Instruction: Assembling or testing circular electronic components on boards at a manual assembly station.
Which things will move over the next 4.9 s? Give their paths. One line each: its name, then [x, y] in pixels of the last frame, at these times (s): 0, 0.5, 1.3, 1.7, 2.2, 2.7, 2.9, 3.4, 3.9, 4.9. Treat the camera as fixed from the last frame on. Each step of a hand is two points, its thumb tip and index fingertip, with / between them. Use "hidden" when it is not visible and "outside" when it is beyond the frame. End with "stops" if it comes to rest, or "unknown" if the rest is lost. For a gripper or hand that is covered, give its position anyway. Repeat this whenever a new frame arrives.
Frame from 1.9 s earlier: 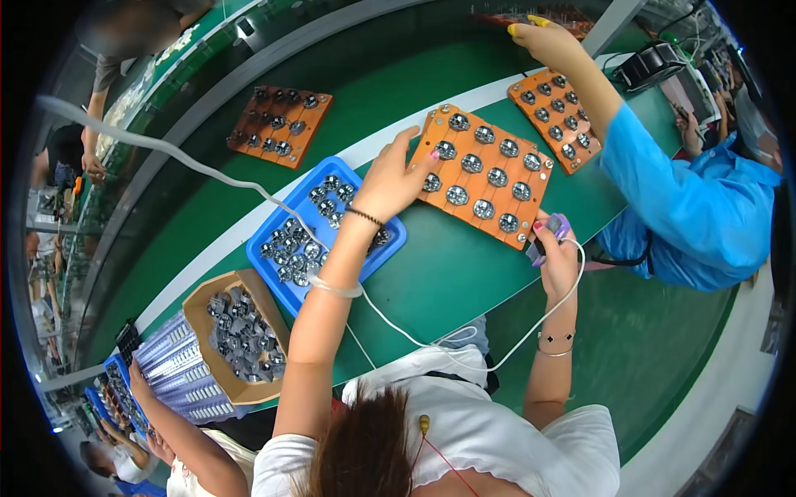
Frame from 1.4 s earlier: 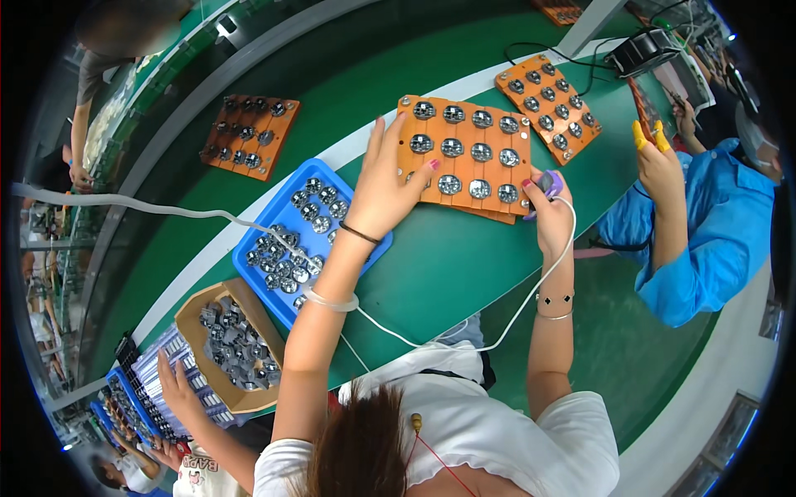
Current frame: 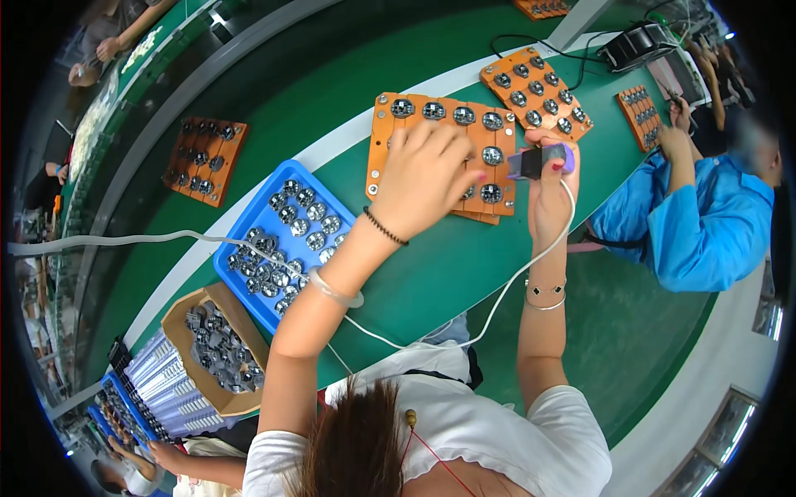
purple handheld tester with white cable: [544, 162] [520, 141] [521, 107] [549, 109] [542, 118] [558, 124] [554, 139] [541, 147] [559, 176] [539, 127]
left hand: [469, 179]/[467, 162] [483, 162]/[483, 156] [486, 126]/[488, 100] [471, 119]/[476, 91] [496, 129]/[505, 98] [494, 120]/[501, 88] [498, 135]/[502, 104] [502, 158]/[513, 128] [499, 188]/[508, 169] [439, 114]/[438, 102]
right hand: [561, 159]/[544, 142] [506, 145]/[511, 125] [516, 106]/[516, 94] [568, 103]/[553, 91] [542, 114]/[538, 105] [574, 119]/[560, 110] [565, 136]/[554, 125] [537, 146]/[535, 135] [564, 179]/[559, 164] [548, 127]/[535, 111]

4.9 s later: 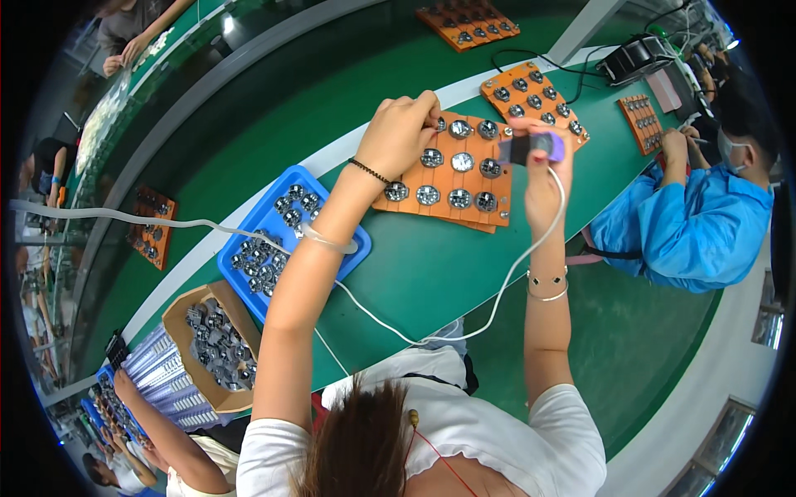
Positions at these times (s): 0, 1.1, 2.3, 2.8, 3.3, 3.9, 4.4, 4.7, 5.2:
purple handheld tester with white cable: [532, 149] [500, 130] [509, 141] [491, 186] [516, 179] [449, 190] [483, 162] [456, 150] [487, 134]
left hand: [434, 129]/[432, 117] [456, 145]/[453, 137] [432, 156]/[431, 147] [431, 208]/[429, 199] [424, 201]/[424, 192] [413, 204]/[411, 199] [400, 193]/[395, 183] [402, 161]/[401, 154] [393, 150]/[396, 144]
right hand: [540, 151]/[531, 131] [503, 132]/[498, 113] [506, 158]/[517, 132] [491, 200]/[505, 169] [518, 193]/[537, 165] [443, 210]/[455, 172] [486, 181]/[505, 147] [459, 166]/[472, 133] [492, 152]/[508, 125]

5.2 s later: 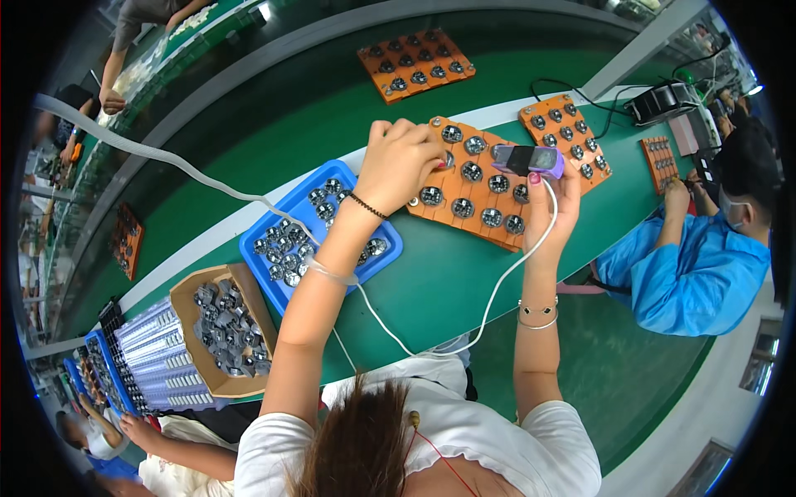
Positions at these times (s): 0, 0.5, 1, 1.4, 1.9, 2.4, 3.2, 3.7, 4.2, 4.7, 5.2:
purple handheld tester with white cable: [529, 159] [512, 145] [524, 150] [550, 232] [546, 230] [547, 134] [487, 92] [378, 135] [369, 126] [506, 220] [525, 322]
orange component board: [483, 179] [483, 179] [483, 179] [483, 179] [482, 183] [487, 68] [449, 52] [430, 56] stops
orange component board: [415, 63] [415, 63] [415, 63] [415, 63] [366, 78] [348, 76] [336, 83] [331, 91] [343, 94] [428, 175] [461, 306]
round circuit component: [451, 134] [464, 129] [478, 141] [455, 134] [456, 140] hidden hidden hidden hidden hidden hidden
left hand: [436, 161]/[439, 155] [456, 135]/[457, 133] [468, 145]/[467, 140] [457, 140]/[455, 132] [334, 94]/[324, 88] [314, 99]/[305, 91] [320, 132]/[313, 124] [306, 129]/[302, 131] [325, 130]/[321, 130] [337, 197]/[334, 186] [345, 343]/[335, 327]
right hand: [532, 176]/[548, 153] [509, 160]/[525, 134] [517, 164]/[531, 138] [538, 213]/[543, 207] [532, 215]/[532, 210] [538, 109]/[537, 106] [479, 70]/[482, 71] [364, 115]/[368, 117] [356, 112]/[358, 113] [489, 204]/[483, 186] [510, 323]/[503, 304]

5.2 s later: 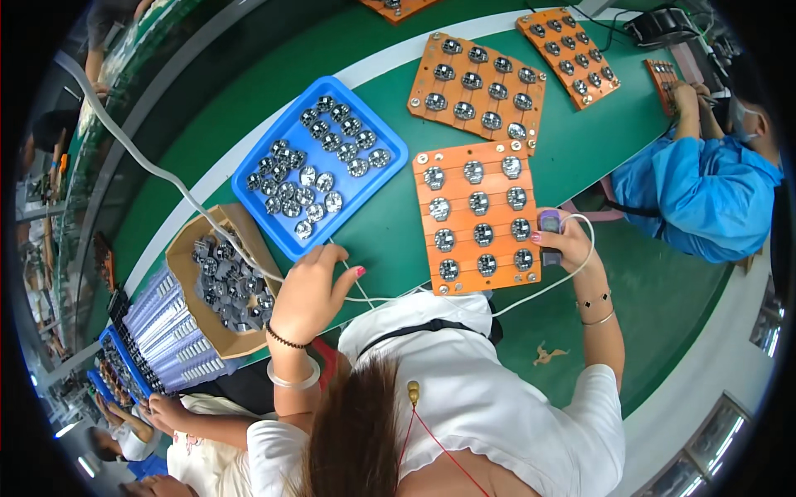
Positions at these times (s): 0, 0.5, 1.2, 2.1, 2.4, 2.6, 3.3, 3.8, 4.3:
purple handheld tester with white cable: [550, 236] [532, 237] [572, 207] [491, 246] [491, 246] [490, 243] [491, 242] [517, 226] [488, 221]
orange component board: [479, 217] [463, 207] [472, 175] stops
round circuit component: [449, 268] [449, 268] [449, 268] [462, 235] [460, 233] [458, 227] [453, 222] [446, 222] [443, 220]
round circuit component: [444, 240] [444, 240] [444, 240] [444, 240] [444, 240] [444, 240] [444, 240] [444, 240] [443, 197]
left hand: [355, 273]/[342, 257] [415, 257]/[409, 223] [424, 233]/[426, 204] [453, 251]/[455, 241] [451, 250]/[453, 238] [454, 245]/[455, 234] [455, 241]/[456, 232] [441, 243]/[444, 229] [429, 206]/[439, 196]
right hand: [534, 238]/[523, 218] [513, 228]/[511, 216] [551, 197]/[555, 186] [467, 260]/[491, 224] [463, 263]/[486, 227] [463, 260]/[487, 224] [468, 259]/[491, 224] [502, 242]/[529, 208] [476, 236]/[492, 201]

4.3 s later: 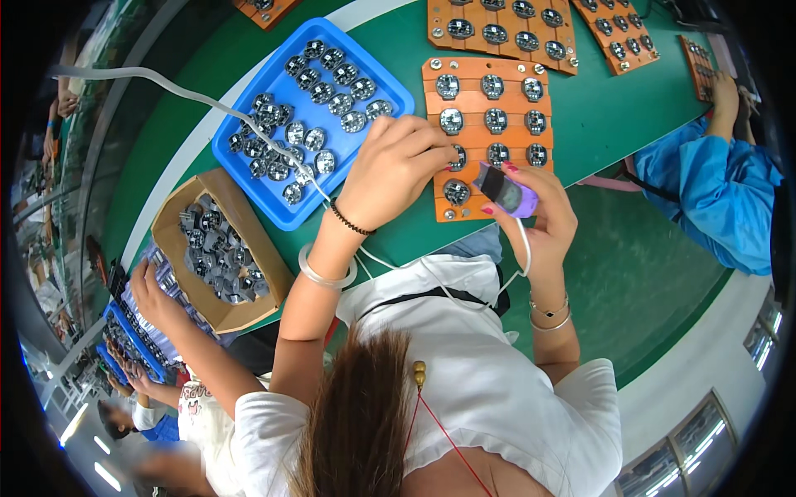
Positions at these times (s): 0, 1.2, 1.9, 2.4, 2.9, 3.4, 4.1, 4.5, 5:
purple handheld tester with white cable: [506, 191] [530, 158] [511, 137] [510, 112] [499, 116] [499, 119] [545, 112] [535, 115] [544, 115]
round circuit component: [491, 87] [491, 87] [491, 87] [491, 87] [491, 87] [491, 87] [491, 87] [486, 91] [512, 95]
left hand: [437, 167]/[451, 157] [441, 136]/[451, 120] [452, 146]/[455, 133] [431, 95]/[441, 88] [430, 100]/[442, 93] [442, 110]/[457, 102] [443, 103]/[445, 95] [472, 97]/[480, 90] [499, 112]/[501, 105]
right hand: [490, 206]/[514, 170] [511, 174]/[540, 135] [495, 156]/[522, 118] [498, 129]/[513, 92] [481, 134]/[503, 98] [483, 134]/[502, 96] [534, 125]/[558, 96] [522, 129]/[541, 98] [525, 126]/[549, 95]

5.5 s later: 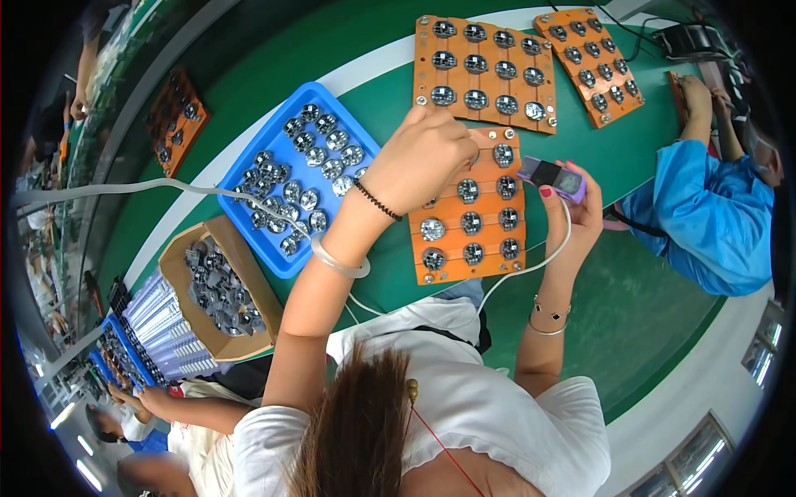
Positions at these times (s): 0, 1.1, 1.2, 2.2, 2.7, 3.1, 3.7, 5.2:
purple handheld tester with white cable: [553, 179] [553, 178] [565, 181] [550, 214] [563, 211] [516, 218] [544, 224] [573, 180]
round circuit component: [502, 155] [524, 164] [518, 160] [509, 156] [505, 154] [505, 154] [505, 154] hidden
round circuit component: [506, 186] [506, 186] [506, 186] [522, 200] [507, 184] [507, 184] [507, 184] hidden
left hand: [461, 167]/[469, 158] [513, 176]/[518, 166] [509, 170]/[514, 160] [512, 211]/[516, 202] [472, 200]/[478, 185] [448, 198]/[463, 192] [457, 182]/[464, 186] [479, 181]/[478, 175]
right hand: [541, 187]/[567, 163] [538, 186]/[563, 162] [555, 190]/[579, 169] [534, 223]/[560, 199] [553, 220]/[580, 198] [503, 231]/[525, 203] [547, 232]/[564, 216] [575, 179]/[591, 170]

